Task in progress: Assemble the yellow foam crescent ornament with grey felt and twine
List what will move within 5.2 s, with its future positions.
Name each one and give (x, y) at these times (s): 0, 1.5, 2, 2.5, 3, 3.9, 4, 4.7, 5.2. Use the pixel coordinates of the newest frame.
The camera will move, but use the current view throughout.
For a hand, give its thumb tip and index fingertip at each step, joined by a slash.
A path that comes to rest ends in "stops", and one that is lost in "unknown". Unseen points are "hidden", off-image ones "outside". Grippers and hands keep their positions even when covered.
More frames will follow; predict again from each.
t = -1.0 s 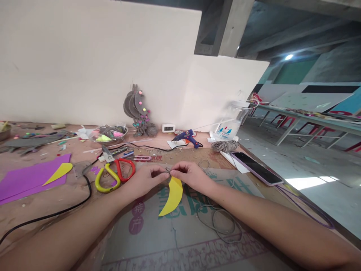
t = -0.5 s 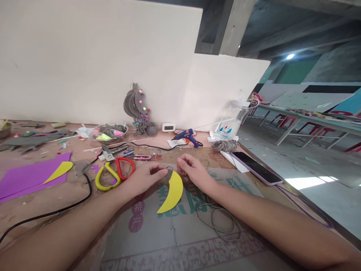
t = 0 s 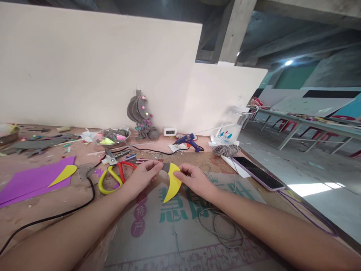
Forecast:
yellow foam crescent with grey tip: (174, 181) (176, 179) (173, 170) (171, 156) (172, 159) stops
blue hot glue gun: (187, 140) (187, 140) (187, 140) (187, 140) (187, 140) (190, 137) (196, 135) (196, 163) (189, 173)
right hand: (174, 173)/(177, 178) (173, 174)/(174, 180) (184, 172)/(170, 163) (180, 177)/(172, 163) (193, 155)/(192, 153) (189, 142)/(192, 143) (191, 139)/(194, 143) (190, 168)/(190, 172) (183, 180)/(187, 181)

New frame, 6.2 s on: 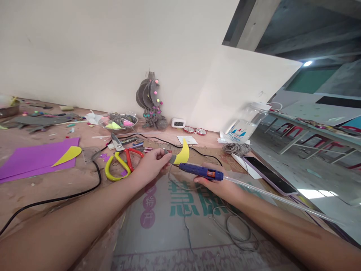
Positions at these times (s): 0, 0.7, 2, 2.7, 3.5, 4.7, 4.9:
blue hot glue gun: (202, 172) (202, 172) (204, 167) (214, 154) (196, 133) stops
loose length of grey twine: (237, 227) (237, 227) (237, 227) (237, 227) (237, 227) (237, 233) (239, 234)
left hand: (174, 153)/(166, 162) (175, 153)/(167, 162) (174, 154)/(166, 162) (176, 154)/(168, 162) (177, 155)/(169, 163) (176, 161)/(175, 161) (176, 162)/(178, 165)
right hand: (193, 177)/(201, 177) (194, 177)/(202, 179) (197, 171)/(202, 173) (207, 157)/(205, 164) (193, 136)/(197, 136) (183, 175)/(181, 177) (189, 168)/(186, 169)

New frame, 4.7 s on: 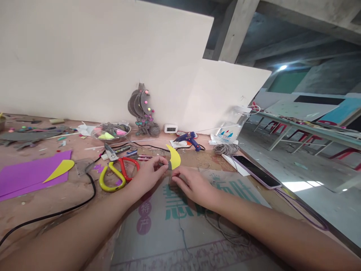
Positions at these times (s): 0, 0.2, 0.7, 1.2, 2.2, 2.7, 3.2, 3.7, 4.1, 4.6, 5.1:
yellow foam crescent with grey tip: (174, 159) (176, 161) (176, 168) (177, 170) (180, 175) (183, 176) (185, 176) (184, 181) stops
left hand: (169, 165)/(168, 166) (168, 167)/(171, 170) (174, 181)/(171, 174) (174, 180)/(171, 175) (168, 169)/(173, 171) (168, 169)/(172, 172) (169, 168)/(172, 167) (170, 167)/(171, 159) (169, 167)/(171, 165) stops
right hand: (175, 178)/(174, 181) (180, 171)/(178, 172) (181, 168)/(181, 169) (184, 163)/(184, 166) (185, 163)/(181, 162) (193, 160)/(188, 161) (192, 162)/(183, 156) (180, 171)/(177, 171) (182, 166)/(177, 164) (181, 169)/(178, 171) (183, 175)/(176, 175)

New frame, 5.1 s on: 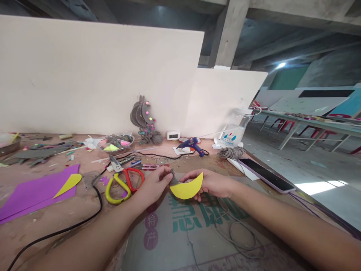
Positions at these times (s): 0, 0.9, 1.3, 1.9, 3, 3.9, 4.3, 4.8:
yellow foam crescent with grey tip: (187, 189) (186, 178) (186, 171) (189, 172) (189, 182) (189, 172) (187, 189) (179, 184)
left hand: (173, 174)/(174, 175) (173, 170)/(171, 173) (172, 169)/(169, 171) (176, 173)/(169, 180) (176, 176)/(171, 184) (173, 173)/(171, 178) (177, 176)/(177, 180) (171, 169)/(168, 176)
right hand: (187, 184)/(180, 183) (194, 164)/(190, 164) (186, 173)/(187, 173) (186, 175)/(185, 176) (189, 173)/(190, 172) (189, 177)/(188, 173) (192, 185)/(188, 184) (196, 178)/(187, 168)

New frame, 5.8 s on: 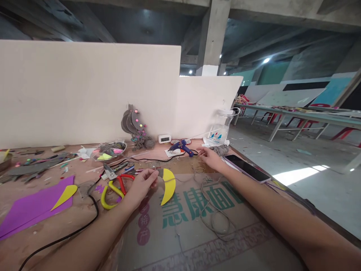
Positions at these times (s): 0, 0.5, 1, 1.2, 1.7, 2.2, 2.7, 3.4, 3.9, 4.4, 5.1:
yellow foam crescent with grey tip: (169, 184) (170, 186) (170, 187) (170, 189) (169, 190) (170, 191) (171, 192) (170, 193) (170, 191) (168, 190) (166, 191)
blue hot glue gun: (181, 146) (180, 146) (189, 142) (193, 148) (195, 162) (175, 147) (175, 148) (173, 143) (191, 148) (187, 173) (187, 178)
right hand: (199, 155)/(196, 150) (182, 149)/(183, 147) (184, 148)/(184, 149) (187, 156)/(187, 159) (186, 170)/(188, 168) (175, 155)/(176, 148) (174, 156)/(176, 148) (174, 148)/(174, 145) (188, 151)/(184, 157) (185, 178)/(185, 184) (184, 186)/(187, 183)

